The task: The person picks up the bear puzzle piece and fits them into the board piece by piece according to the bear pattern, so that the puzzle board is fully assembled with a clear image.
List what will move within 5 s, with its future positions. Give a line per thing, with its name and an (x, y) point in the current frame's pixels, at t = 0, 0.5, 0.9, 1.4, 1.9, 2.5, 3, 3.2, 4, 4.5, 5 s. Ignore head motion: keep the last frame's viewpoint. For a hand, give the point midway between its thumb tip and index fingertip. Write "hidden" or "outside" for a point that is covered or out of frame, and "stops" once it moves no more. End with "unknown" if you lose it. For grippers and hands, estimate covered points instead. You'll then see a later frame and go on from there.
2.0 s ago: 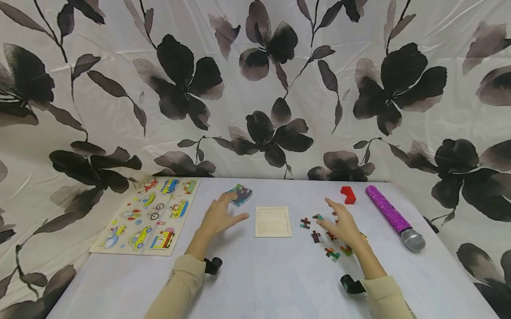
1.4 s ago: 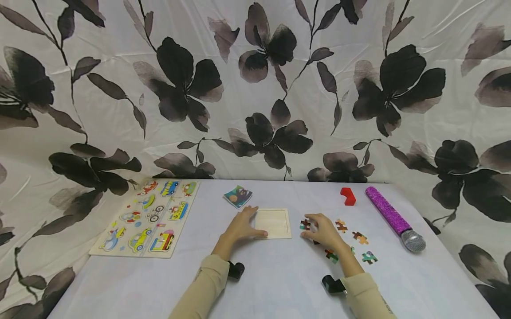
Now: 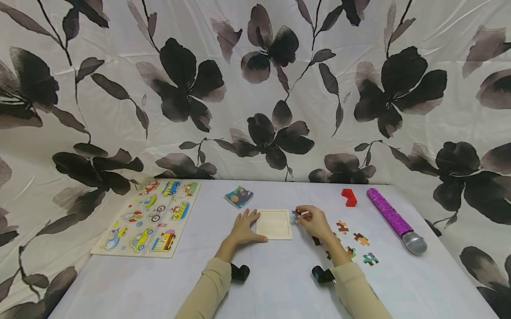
brown and teal puzzle piece: (296, 215) (286, 209) (282, 206) (285, 200) (285, 201) (284, 201) (281, 198) (280, 199) (279, 201) (285, 207) (280, 216)
right hand: (290, 213) (282, 206) (279, 204) (280, 199) (280, 201) (279, 200) (279, 199) (277, 199) (277, 200) (276, 200) (271, 212)

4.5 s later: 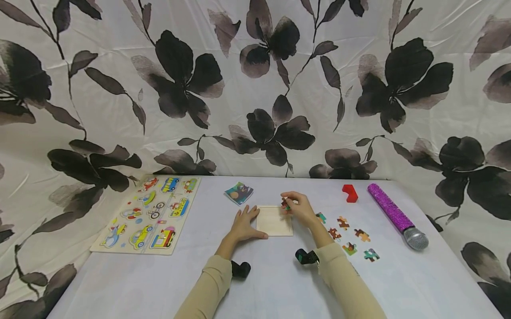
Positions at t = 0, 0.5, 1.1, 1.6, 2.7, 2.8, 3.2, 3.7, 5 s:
brown and teal puzzle piece: (285, 204) (280, 212) (281, 215) stops
green corner puzzle piece: (321, 217) (321, 217) (321, 217) (321, 217) (320, 216) (320, 216) (318, 213) (316, 196) (272, 221)
right hand: (276, 197) (271, 209) (273, 215) (276, 217) (308, 212) (311, 214) (310, 213) (310, 194) (265, 215)

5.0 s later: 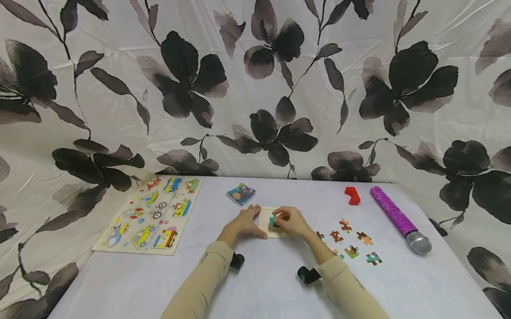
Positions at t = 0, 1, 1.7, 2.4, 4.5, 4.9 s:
dark purple corner puzzle piece: (320, 236) (320, 236) (320, 237) (320, 238) (309, 208) (307, 203)
right hand: (267, 216) (257, 228) (281, 220) (311, 239) (301, 205) (303, 202)

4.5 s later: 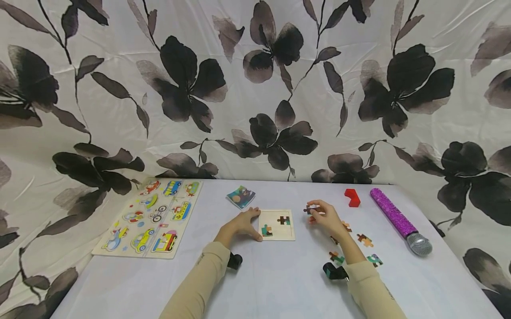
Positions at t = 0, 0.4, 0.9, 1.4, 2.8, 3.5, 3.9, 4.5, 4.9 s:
dark purple corner puzzle piece: (309, 210) (307, 205) (305, 198) (285, 207) (285, 214) (285, 218) stops
right hand: (301, 206) (303, 204) (301, 196) (281, 207) (278, 208) (278, 212) (278, 214) stops

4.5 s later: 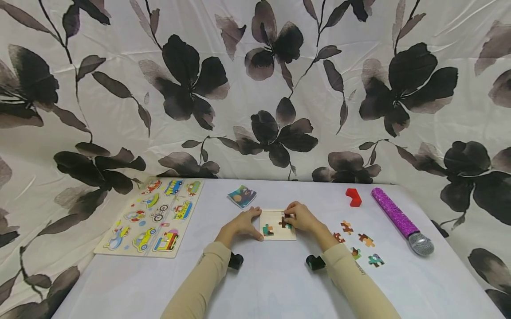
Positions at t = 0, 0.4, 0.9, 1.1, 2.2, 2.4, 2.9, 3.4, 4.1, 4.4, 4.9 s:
orange bear puzzle piece: (347, 227) (347, 227) (347, 227) (347, 227) (347, 227) (347, 227) (347, 227) (346, 226) (345, 218) (337, 209) (326, 198)
right hand: (277, 215) (277, 215) (277, 216) (277, 217) (277, 219) (281, 215) (332, 219) (340, 229) (338, 220) (332, 208) (323, 198)

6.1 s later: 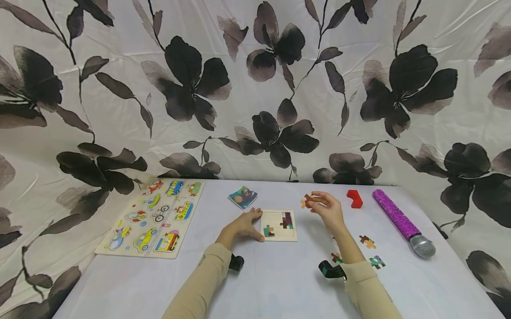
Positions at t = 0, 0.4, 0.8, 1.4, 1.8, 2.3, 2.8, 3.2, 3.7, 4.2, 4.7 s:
orange bear puzzle piece: (307, 202) (296, 208) (283, 211) (279, 219) stops
right hand: (302, 197) (288, 203) (276, 206) (270, 216) (270, 222) stops

